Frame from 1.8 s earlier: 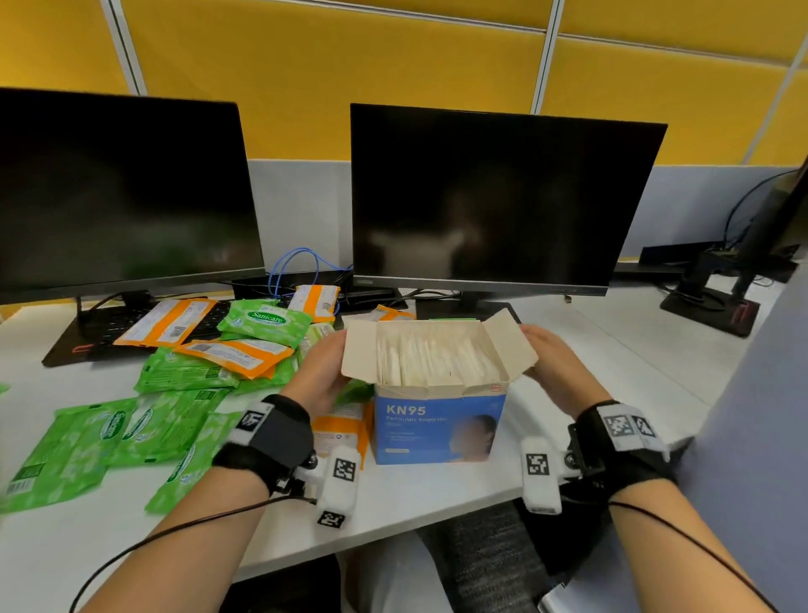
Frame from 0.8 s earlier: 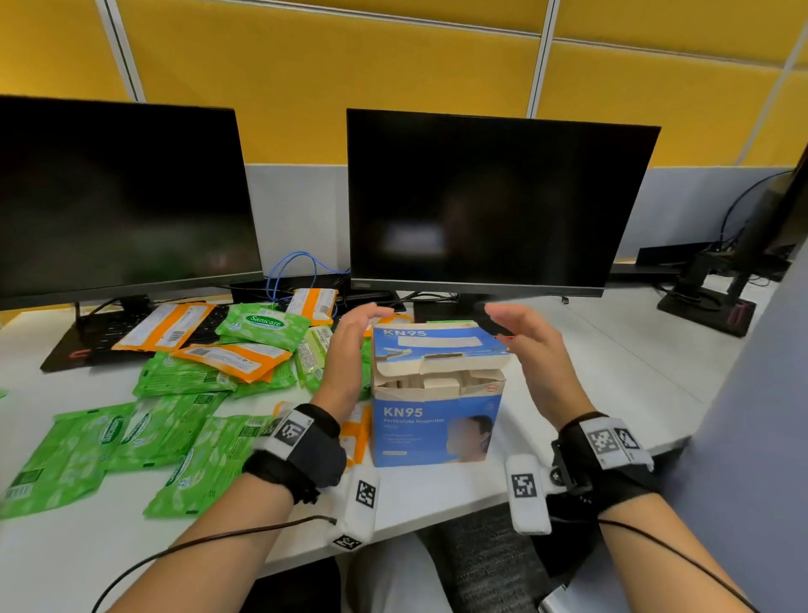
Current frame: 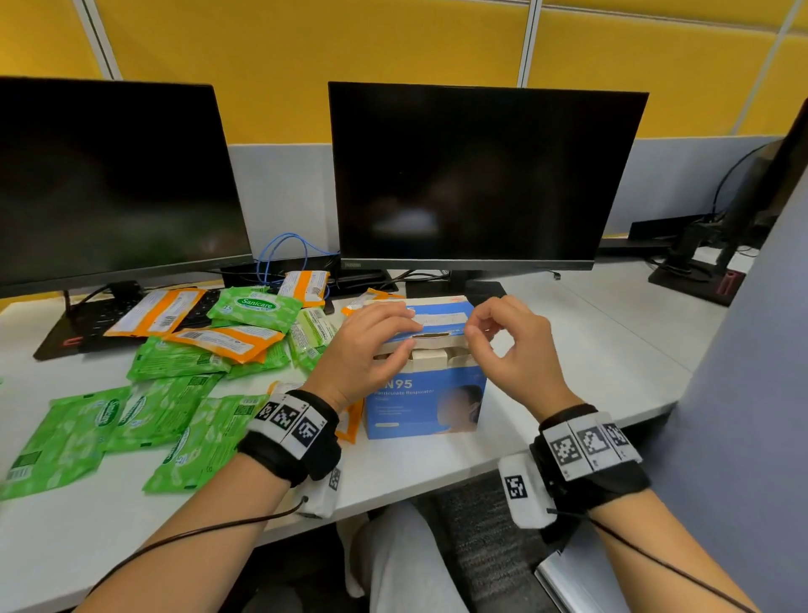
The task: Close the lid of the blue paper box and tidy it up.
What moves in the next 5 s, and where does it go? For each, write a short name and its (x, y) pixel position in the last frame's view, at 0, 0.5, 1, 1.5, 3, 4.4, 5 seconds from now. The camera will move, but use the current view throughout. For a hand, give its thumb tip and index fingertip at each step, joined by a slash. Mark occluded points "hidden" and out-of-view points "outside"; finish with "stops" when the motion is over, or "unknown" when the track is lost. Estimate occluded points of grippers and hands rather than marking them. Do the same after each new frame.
left hand: (411, 340)/(419, 326) (415, 337)/(430, 326) (405, 332)/(426, 323) (406, 327)/(426, 317) (437, 333)/(451, 327) (438, 339)/(449, 340) (447, 353)/(439, 336)
right hand: (471, 326)/(469, 329) (466, 325)/(462, 329) (465, 332)/(461, 331) (460, 331)/(456, 333) (493, 322)/(492, 322) (480, 334)/(470, 332) (441, 354)/(440, 345)

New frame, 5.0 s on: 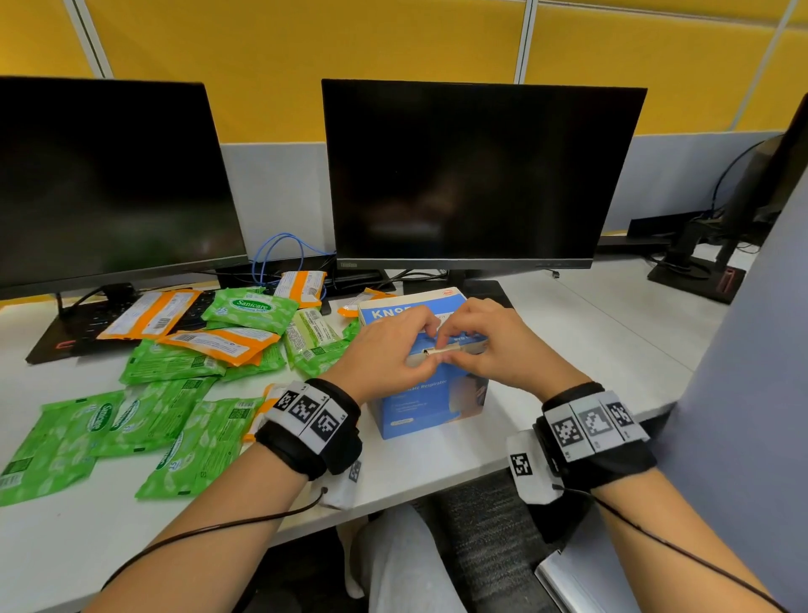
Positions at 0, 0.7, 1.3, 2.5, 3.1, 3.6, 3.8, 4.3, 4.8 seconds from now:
blue KN95 mask box: (427, 367) (426, 366) (426, 366) (428, 366) (429, 366) (430, 366) (430, 367) (435, 362) (465, 358)
left hand: (444, 355)/(436, 337) (443, 370)/(435, 339) (446, 372)/(434, 336) (451, 365)/(448, 317) (444, 353)/(450, 328) (446, 344)/(444, 340) (443, 341)/(441, 335) (444, 358)/(438, 310) (437, 349)/(456, 318)
right hand: (438, 355)/(437, 346) (444, 359)/(438, 347) (446, 361)/(435, 354) (445, 343)/(438, 344) (441, 323)/(415, 310) (447, 320)/(428, 314) (450, 323)/(428, 316) (447, 321)/(421, 308) (459, 364)/(442, 310)

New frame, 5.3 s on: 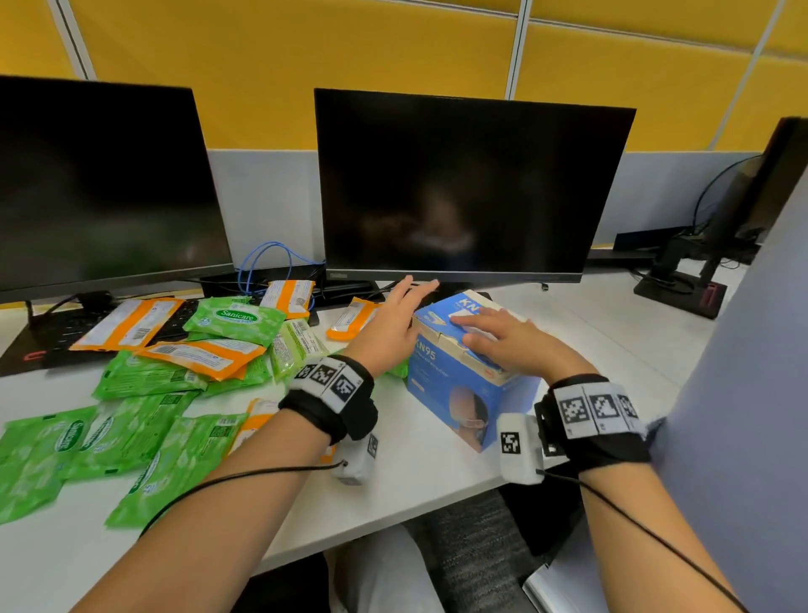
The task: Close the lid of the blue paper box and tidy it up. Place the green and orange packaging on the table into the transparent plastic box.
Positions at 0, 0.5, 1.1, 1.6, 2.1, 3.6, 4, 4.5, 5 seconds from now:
blue KN95 mask box: (472, 369) (486, 372) (494, 368) (498, 360) stops
transparent plastic box: hidden hidden hidden outside outside outside (6, 413) (11, 408) (43, 371)
green wipes pack: (174, 469) (174, 469) (174, 469) (174, 469) (75, 516) outside outside outside outside
left hand: (420, 328)/(439, 282) (465, 366)/(420, 296) (454, 350)/(451, 312) (301, 363)/(296, 334) outside outside outside outside outside
right hand: (462, 335)/(449, 317) (477, 324)/(488, 304) (492, 326)/(506, 308) (351, 301)/(337, 294) (152, 519)/(148, 437) outside (8, 420)/(36, 407) (18, 429)/(40, 421) (47, 410)/(71, 388)

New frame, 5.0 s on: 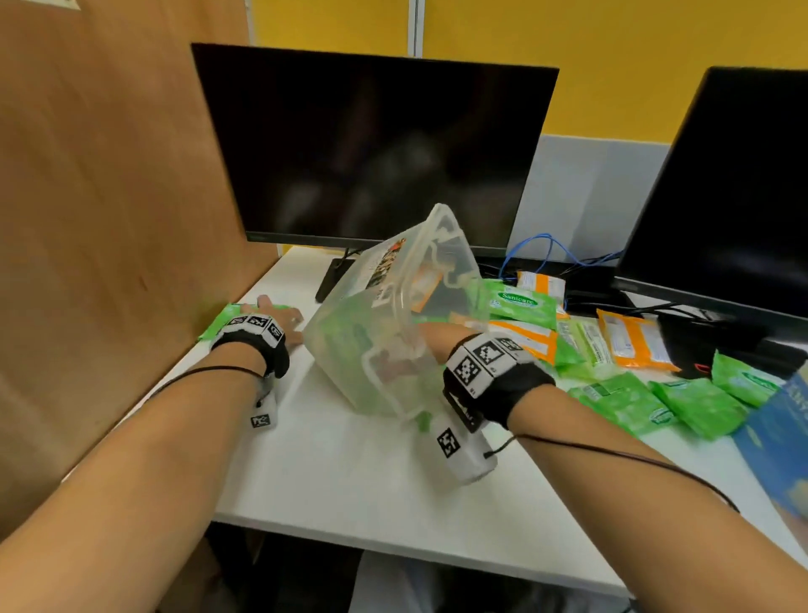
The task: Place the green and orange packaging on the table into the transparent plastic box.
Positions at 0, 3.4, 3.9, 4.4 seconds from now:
transparent plastic box: (394, 316) (375, 337) stops
green wipes pack: (227, 321) hidden hidden (374, 386)
green wipes pack: (481, 429) (481, 429) (473, 424) (490, 392)
right hand: (400, 352)/(403, 335) (370, 331)/(368, 330) (430, 432)/(424, 388) (452, 383)/(456, 377)

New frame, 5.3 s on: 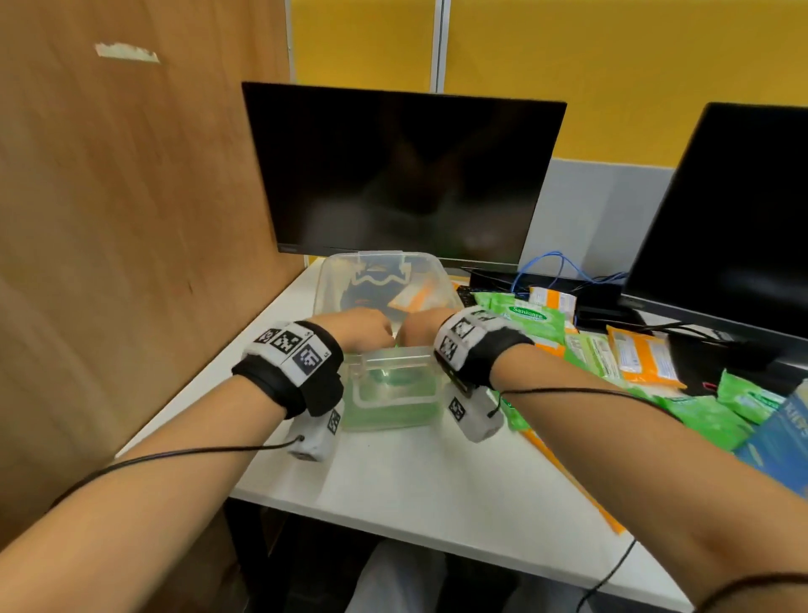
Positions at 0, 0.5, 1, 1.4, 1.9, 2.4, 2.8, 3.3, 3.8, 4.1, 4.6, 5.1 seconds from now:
green wipes pack: hidden (528, 405) (508, 394) (509, 264) (395, 312) (391, 373) (398, 373) hidden hidden hidden hidden hidden
green wipes pack: hidden hidden hidden (482, 362) (482, 362) (482, 362) (482, 362) (468, 362) (473, 231) (408, 279) (393, 344) (416, 339)
left hand: (390, 342)/(387, 341) (394, 364)/(371, 352) (391, 368)/(371, 352) (398, 349)/(396, 318) (368, 243)/(368, 225) (395, 359)/(392, 339) (398, 363)/(407, 348) (396, 365)/(395, 346) (406, 314)/(401, 343) (363, 278)/(360, 270) (403, 303)/(403, 323) (415, 346)/(407, 334)
right hand: (403, 346)/(403, 341) (441, 262)/(435, 271) (506, 406)/(526, 370) (511, 256)/(499, 277) (407, 308)/(390, 292) (402, 353)/(412, 355) (481, 283)/(476, 288) (470, 377)/(461, 338) (482, 225)/(481, 226) (423, 260)/(419, 260) (400, 337)/(398, 338) (476, 301)/(465, 300)

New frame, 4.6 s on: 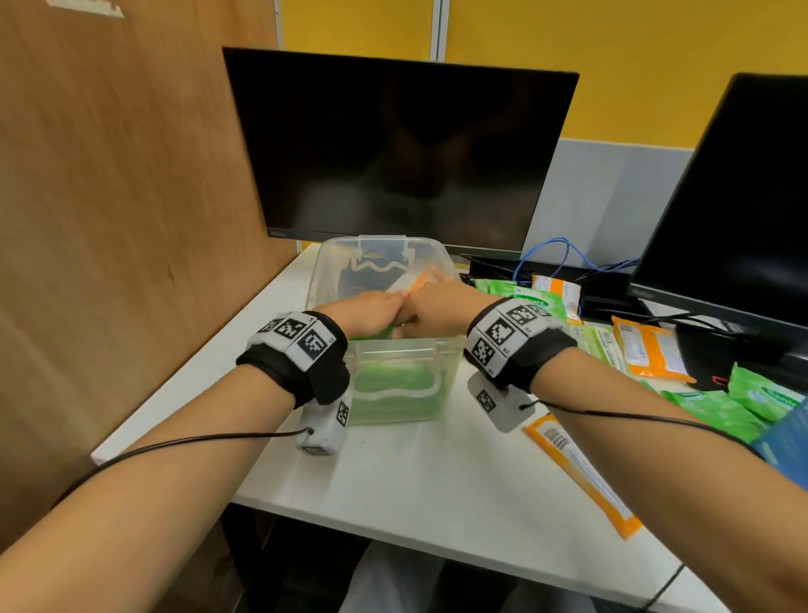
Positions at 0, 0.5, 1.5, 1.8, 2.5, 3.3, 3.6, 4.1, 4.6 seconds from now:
green wipes pack: (389, 339) (415, 333) (414, 330) (415, 332) hidden hidden hidden hidden hidden
green wipes pack: hidden hidden (492, 368) (505, 252) (403, 321) (420, 323) stops
orange and white packet: (532, 342) (532, 342) (532, 342) (532, 342) (539, 344) (541, 345) (497, 375) (481, 388) (489, 385)
left hand: (401, 293)/(400, 314) (413, 339)/(404, 326) (411, 341)/(394, 326) (420, 313)/(392, 317) (383, 239)/(394, 250) (434, 334)/(425, 310) (428, 342)/(423, 311) (429, 338)/(424, 318) (434, 335)/(425, 320)
right hand: (397, 330)/(395, 330) (478, 291)/(467, 290) (457, 357)/(472, 353) (515, 237)/(477, 254) (389, 304)/(381, 300) (568, 346)/(575, 351) (542, 352)/(538, 346) (495, 345)/(518, 347) (510, 333)/(516, 346)

